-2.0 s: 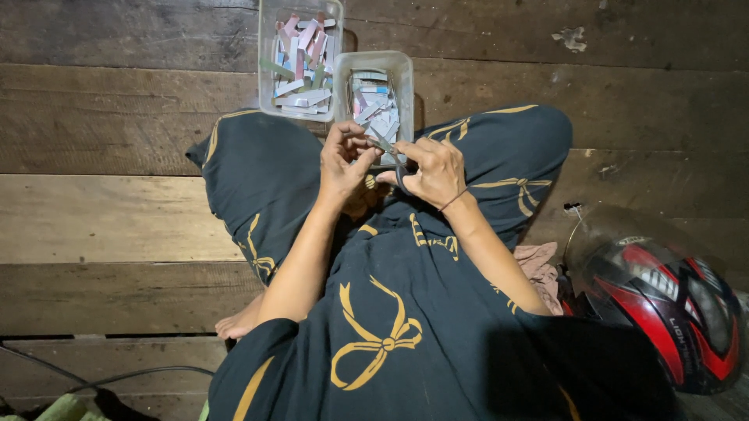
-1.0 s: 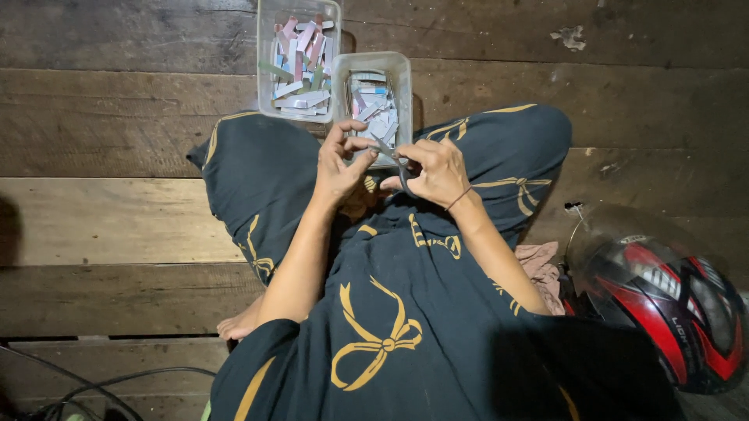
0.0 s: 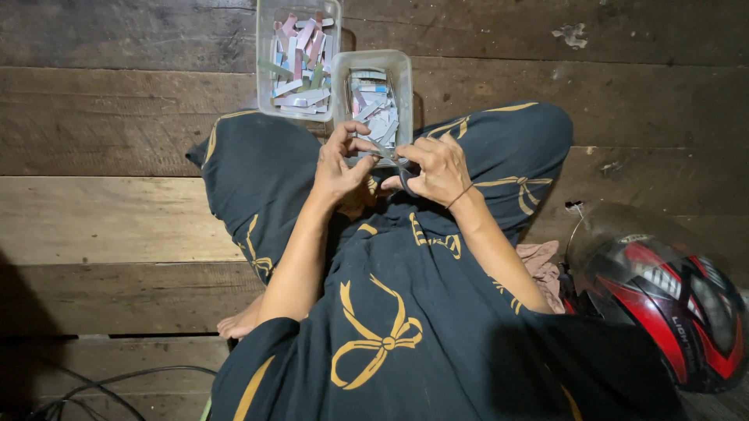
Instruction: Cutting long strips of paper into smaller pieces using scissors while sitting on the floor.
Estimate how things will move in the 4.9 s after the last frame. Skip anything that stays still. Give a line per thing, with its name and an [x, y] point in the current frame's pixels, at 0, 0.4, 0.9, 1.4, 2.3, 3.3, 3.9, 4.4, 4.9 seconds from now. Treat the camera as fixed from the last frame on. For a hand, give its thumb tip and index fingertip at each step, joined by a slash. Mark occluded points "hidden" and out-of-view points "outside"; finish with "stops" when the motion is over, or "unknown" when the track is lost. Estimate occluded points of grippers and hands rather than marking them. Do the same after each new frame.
black-handled scissors: [396, 160] [398, 160] [409, 144] [409, 144] [391, 158] [389, 155] [390, 155] [396, 155] [389, 149]
left hand: [371, 159]/[367, 131] [374, 158]/[366, 131] [325, 103]/[325, 84] [360, 139]/[361, 139] [371, 151]/[354, 130] [373, 152]/[354, 131] [379, 153]/[360, 132] [373, 146]/[363, 134] [374, 146]/[363, 130]
right hand: [386, 182]/[397, 155] [386, 180]/[399, 159] [391, 172]/[409, 140] [390, 165]/[408, 141] [379, 180]/[395, 154] [377, 180]/[393, 154] [393, 170]/[387, 154] [390, 184]/[396, 145] [388, 169]/[391, 141]

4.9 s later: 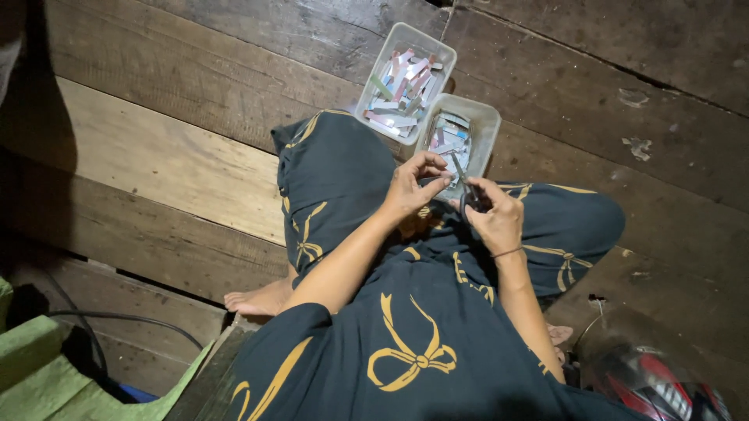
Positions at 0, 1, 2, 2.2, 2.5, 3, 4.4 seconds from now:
left hand: [451, 178]/[447, 161] [444, 177]/[441, 158] [445, 183]/[440, 166] [444, 185]/[439, 169] [444, 185]/[438, 169] [439, 168]/[431, 156] [446, 185]/[442, 159]
right hand: [456, 202]/[469, 179] [455, 206]/[469, 185] [454, 216]/[467, 190] [451, 216]/[465, 190] [452, 217]/[465, 193] [447, 209]/[460, 191] [447, 208]/[465, 188]

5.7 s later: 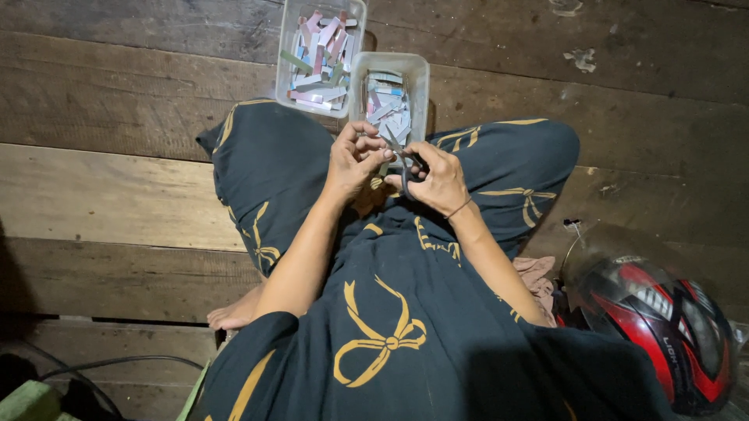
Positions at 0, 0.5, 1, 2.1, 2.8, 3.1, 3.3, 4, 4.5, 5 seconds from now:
black-handled scissors: [401, 156] [405, 157] [404, 164] [424, 150] [424, 148] [403, 161] [404, 163] [403, 163] [401, 162] [407, 161]
left hand: [390, 153]/[375, 130] [387, 149]/[373, 126] [383, 161]/[379, 134] [364, 118]/[370, 105] [393, 148]/[388, 138] [379, 152]/[379, 143] [386, 157]/[387, 145] [389, 157]/[389, 150] [390, 157]/[388, 151] [390, 157]/[389, 131]
right hand: [389, 176]/[405, 153] [394, 182]/[409, 154] [392, 187]/[407, 158] [409, 167]/[426, 148] [411, 168]/[426, 148] [389, 185]/[402, 158] [390, 185]/[406, 157] [389, 183]/[404, 158] [386, 182]/[400, 159] [394, 184]/[408, 161]

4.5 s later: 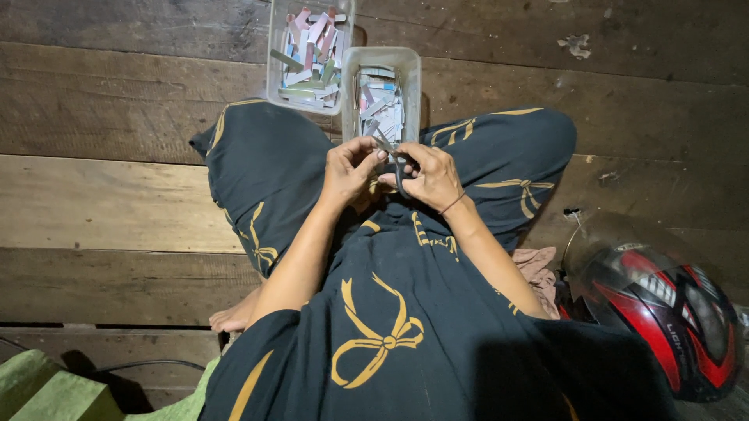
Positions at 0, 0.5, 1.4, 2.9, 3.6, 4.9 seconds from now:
small pinkish-grey paper strip: [380, 145] [375, 145] [372, 150] [361, 136] [361, 138] [377, 148]
left hand: [385, 152]/[383, 145] [384, 152]/[382, 126] [381, 154]/[372, 125] [373, 142]/[349, 125] [373, 143]/[351, 126] [382, 158]/[372, 131]

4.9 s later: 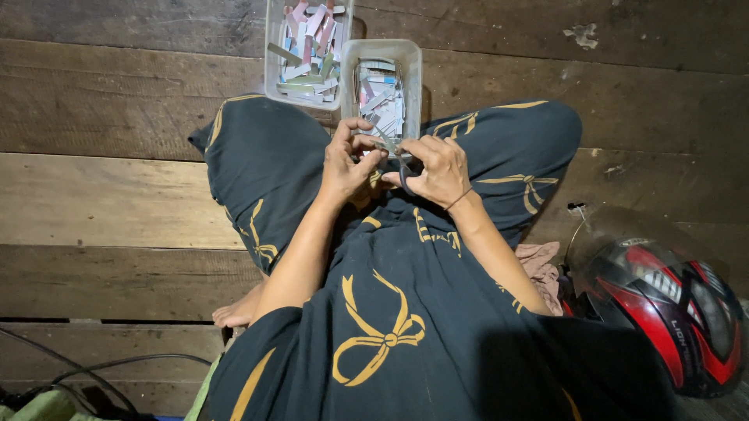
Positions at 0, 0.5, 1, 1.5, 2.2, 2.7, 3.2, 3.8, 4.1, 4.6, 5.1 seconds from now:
black-handled scissors: [398, 156] [405, 146] [401, 155] [400, 158] [411, 148] stops
small pinkish-grey paper strip: [377, 144] [385, 142] [374, 142] [374, 148] [366, 126] hidden hidden hidden hidden hidden hidden
left hand: [382, 154]/[372, 127] [385, 146]/[377, 137] [382, 149]/[370, 125] [380, 151]/[368, 130] [374, 134]/[361, 118] [362, 96]/[364, 87] [390, 114]/[394, 111] [385, 123]/[390, 117] stops
right hand: [384, 177]/[400, 152] [391, 168]/[407, 143] [389, 179]/[404, 153] [388, 178]/[404, 154] [402, 161]/[410, 142] [400, 152]/[418, 129] [399, 157]/[418, 134] stops

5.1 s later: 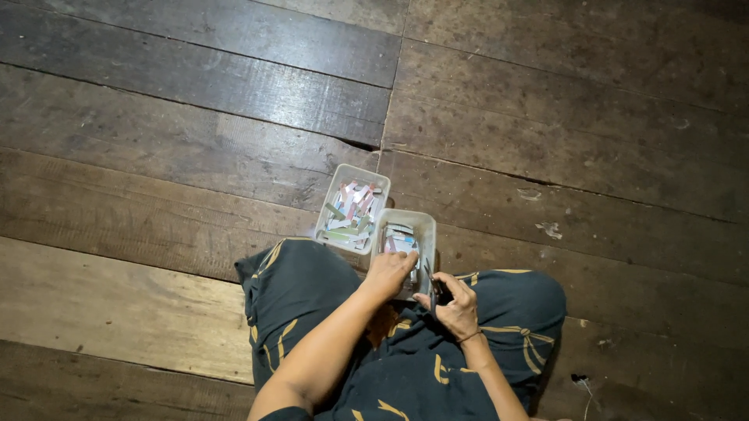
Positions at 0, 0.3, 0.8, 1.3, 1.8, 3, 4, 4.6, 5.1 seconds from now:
black-handled scissors: [432, 285] [432, 284] [432, 283] [432, 284] [432, 284] [434, 258] [435, 266] [438, 266] [433, 270]
left hand: [402, 270]/[410, 264] [402, 272]/[410, 263] [403, 269]/[409, 261] [401, 272]/[407, 260] [400, 269]/[410, 259] [410, 263]/[412, 249] [409, 252]/[414, 241] [405, 253]/[406, 238] [412, 249]/[415, 243]
right hand: [415, 294]/[433, 277] [416, 295]/[433, 276] [415, 294]/[433, 276] [415, 295]/[432, 278] [416, 294]/[432, 276] [418, 265]/[434, 250] [419, 273]/[435, 261] [423, 275]/[439, 260] [415, 277]/[434, 263]

